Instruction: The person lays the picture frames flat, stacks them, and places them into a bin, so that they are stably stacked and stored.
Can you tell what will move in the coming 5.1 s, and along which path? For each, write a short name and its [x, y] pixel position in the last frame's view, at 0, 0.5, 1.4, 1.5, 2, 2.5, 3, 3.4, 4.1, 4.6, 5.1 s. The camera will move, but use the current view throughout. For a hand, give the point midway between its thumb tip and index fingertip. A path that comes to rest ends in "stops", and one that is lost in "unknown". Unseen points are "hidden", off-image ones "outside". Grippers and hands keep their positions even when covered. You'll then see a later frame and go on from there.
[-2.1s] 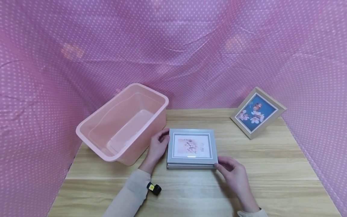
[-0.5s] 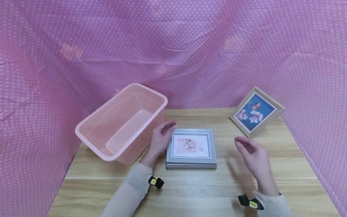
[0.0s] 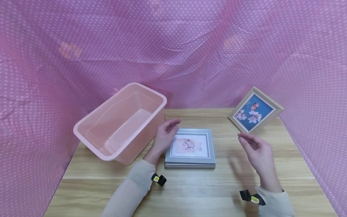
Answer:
left hand: [177, 123] [182, 123] [189, 120] [190, 120] [193, 120] [196, 120] [200, 119] [204, 119] [210, 118] stops
right hand: [238, 135] [244, 131] [251, 126] [252, 126] [255, 125] [259, 123] [264, 123] [267, 122] [272, 119] [267, 117] [266, 117]

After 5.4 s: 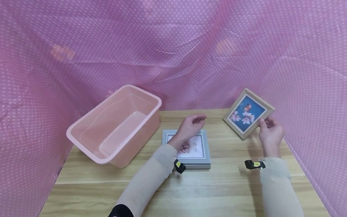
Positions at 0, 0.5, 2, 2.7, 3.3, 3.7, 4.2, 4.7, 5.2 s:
wooden picture frame with blue flower picture: [247, 114] [249, 113] [242, 112] [235, 112] [225, 113] [220, 114] [213, 116] [206, 118] [202, 120]
left hand: [203, 119] [201, 119] [201, 117] [201, 116] [197, 115] [193, 115] [188, 115] [183, 119] [179, 120]
right hand: [259, 118] [263, 117] [260, 112] [253, 111] [244, 110] [238, 110] [230, 111] [223, 112] [219, 113]

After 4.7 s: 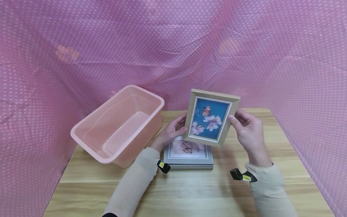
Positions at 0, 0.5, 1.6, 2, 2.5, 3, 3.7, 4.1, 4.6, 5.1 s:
wooden picture frame with blue flower picture: [209, 118] [205, 121] [202, 121] [202, 121] [202, 121] [200, 122] [196, 123] [195, 123] [194, 124] [193, 125]
left hand: [186, 119] [182, 120] [183, 128] [180, 138] [177, 138] [169, 134] [163, 133] [162, 131] [161, 129] [160, 129]
right hand: [226, 113] [222, 114] [219, 115] [219, 116] [219, 116] [224, 113] [224, 116] [224, 118] [223, 121] [222, 123]

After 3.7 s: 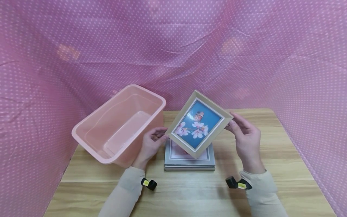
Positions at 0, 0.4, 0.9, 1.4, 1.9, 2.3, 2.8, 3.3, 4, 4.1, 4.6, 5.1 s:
wooden picture frame with blue flower picture: [198, 124] [197, 124] [197, 125] [195, 126] [195, 126] [194, 126] [193, 128] [192, 129] [193, 133] [193, 134] [192, 137] [190, 139]
left hand: [165, 133] [164, 131] [163, 130] [161, 129] [161, 128] [161, 128] [158, 127] [159, 126] [161, 127] stops
right hand: [227, 117] [227, 119] [226, 122] [224, 124] [225, 126] [224, 129] [222, 133] [222, 136] [221, 143] [221, 144] [218, 151] [216, 156]

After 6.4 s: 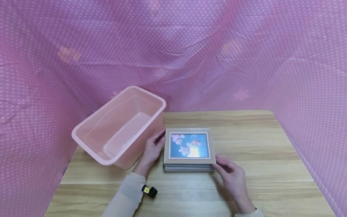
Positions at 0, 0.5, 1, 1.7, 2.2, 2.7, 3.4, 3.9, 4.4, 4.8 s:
stack of silver-grey picture frames: [189, 168] [189, 168] [189, 168] [189, 168] [189, 168] [192, 169] [191, 169] [192, 167] [193, 167] [195, 164]
right hand: [211, 162] [211, 162] [214, 155] [212, 137] stops

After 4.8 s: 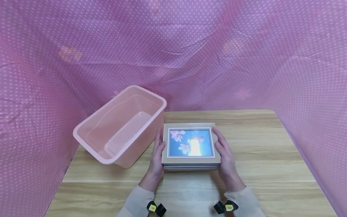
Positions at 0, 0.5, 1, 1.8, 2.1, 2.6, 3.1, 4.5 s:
wooden picture frame with blue flower picture: [191, 142] [190, 141] [191, 138] [187, 126] [184, 119] [172, 111] [152, 105] [112, 103]
stack of silver-grey picture frames: [191, 168] [191, 167] [191, 165] [189, 157] [186, 152] [176, 145] [159, 139] [125, 130]
left hand: [160, 134] [163, 133] [163, 132] [156, 119] [150, 114] [137, 107] [115, 102] [75, 106]
right hand: [213, 133] [212, 132] [213, 129] [212, 115] [209, 108] [198, 98] [179, 88] [131, 83]

